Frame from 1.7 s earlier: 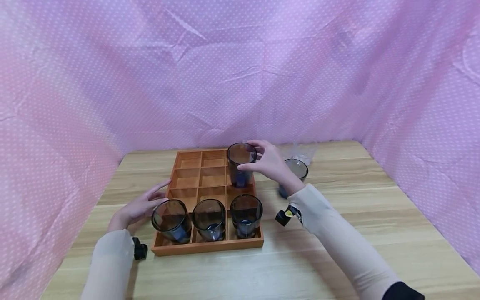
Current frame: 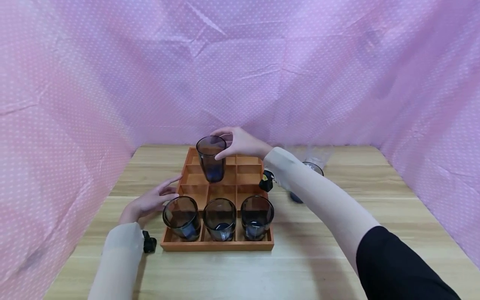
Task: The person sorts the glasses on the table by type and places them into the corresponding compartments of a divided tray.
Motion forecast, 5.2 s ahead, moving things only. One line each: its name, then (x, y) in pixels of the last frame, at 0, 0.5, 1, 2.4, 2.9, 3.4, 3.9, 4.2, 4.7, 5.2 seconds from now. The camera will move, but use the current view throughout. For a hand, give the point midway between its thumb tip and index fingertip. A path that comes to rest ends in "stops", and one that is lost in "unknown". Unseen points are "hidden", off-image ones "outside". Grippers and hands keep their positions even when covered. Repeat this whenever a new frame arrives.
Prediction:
dark smoky glass: (212, 158) (195, 172) (184, 180) (192, 188) stops
right hand: (209, 147) (190, 160) (178, 172) (189, 179) (208, 170) (253, 170) (287, 167) (302, 166) (315, 167) (312, 174)

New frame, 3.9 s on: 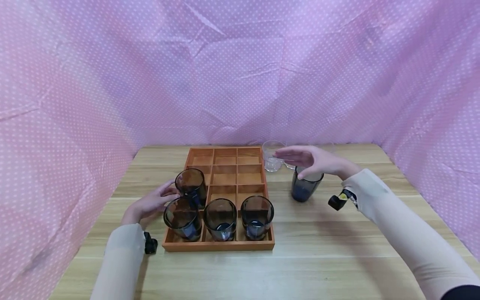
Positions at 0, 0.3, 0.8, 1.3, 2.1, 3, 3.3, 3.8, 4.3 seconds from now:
dark smoky glass: (306, 182) (306, 182) (306, 182) (307, 180) (305, 181) (275, 172) (259, 171) (238, 172) (228, 174)
right hand: (286, 166) (302, 165) (314, 166) (311, 173) (308, 175) (279, 165) (261, 164) (238, 165) (227, 169)

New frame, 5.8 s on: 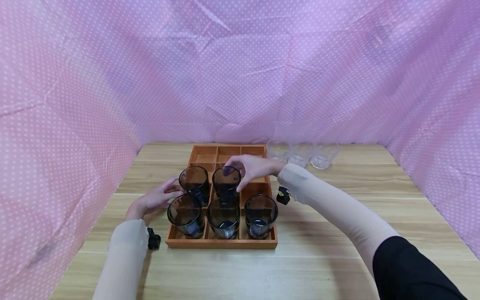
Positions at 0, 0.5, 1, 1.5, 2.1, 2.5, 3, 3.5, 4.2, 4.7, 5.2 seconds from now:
clear glass: (277, 153) (277, 153) (277, 153) (277, 153) (277, 153) (277, 153) (277, 153) (277, 154) (278, 151) (276, 146) (254, 147)
right hand: (227, 182) (226, 179) (231, 177) (243, 170) (268, 152) (277, 142) (278, 142) (281, 144) (277, 142) (272, 134) (254, 138)

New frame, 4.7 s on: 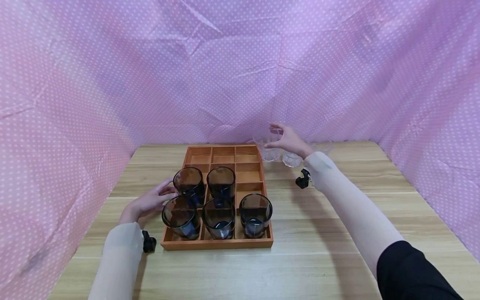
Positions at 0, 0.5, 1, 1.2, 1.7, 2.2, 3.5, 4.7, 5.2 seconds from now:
clear glass: (270, 148) (248, 150) (234, 153) (226, 154) (209, 159) (198, 162) (195, 168) stops
right hand: (266, 134) (248, 139) (232, 144) (224, 146) (207, 152) (195, 155) (196, 161) (237, 139) (273, 138)

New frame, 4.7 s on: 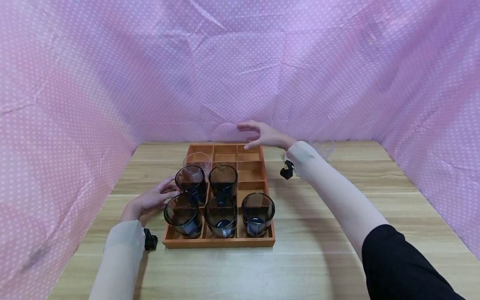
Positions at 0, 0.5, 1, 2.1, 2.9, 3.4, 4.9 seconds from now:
clear glass: (295, 152) (295, 152) (295, 152) (295, 151) (291, 154) (288, 155) (230, 155)
right hand: (239, 136) (274, 136) (297, 136) (303, 143) (294, 146) (290, 147) (231, 148)

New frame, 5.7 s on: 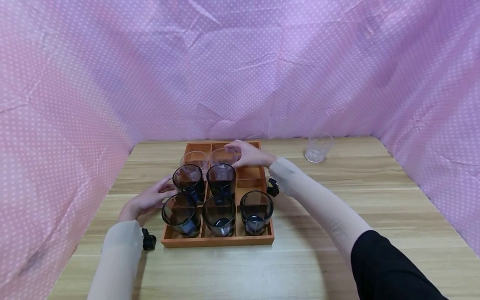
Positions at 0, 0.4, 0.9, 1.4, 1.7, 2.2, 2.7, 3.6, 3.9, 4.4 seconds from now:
clear glass: (318, 149) (318, 149) (318, 149) (318, 149) (318, 149) (318, 149) (317, 148) (281, 148) (269, 147) (253, 155)
right hand: (224, 158) (225, 159) (233, 155) (272, 143) (293, 139) (321, 135) (323, 140) (283, 140) (272, 141) (254, 149)

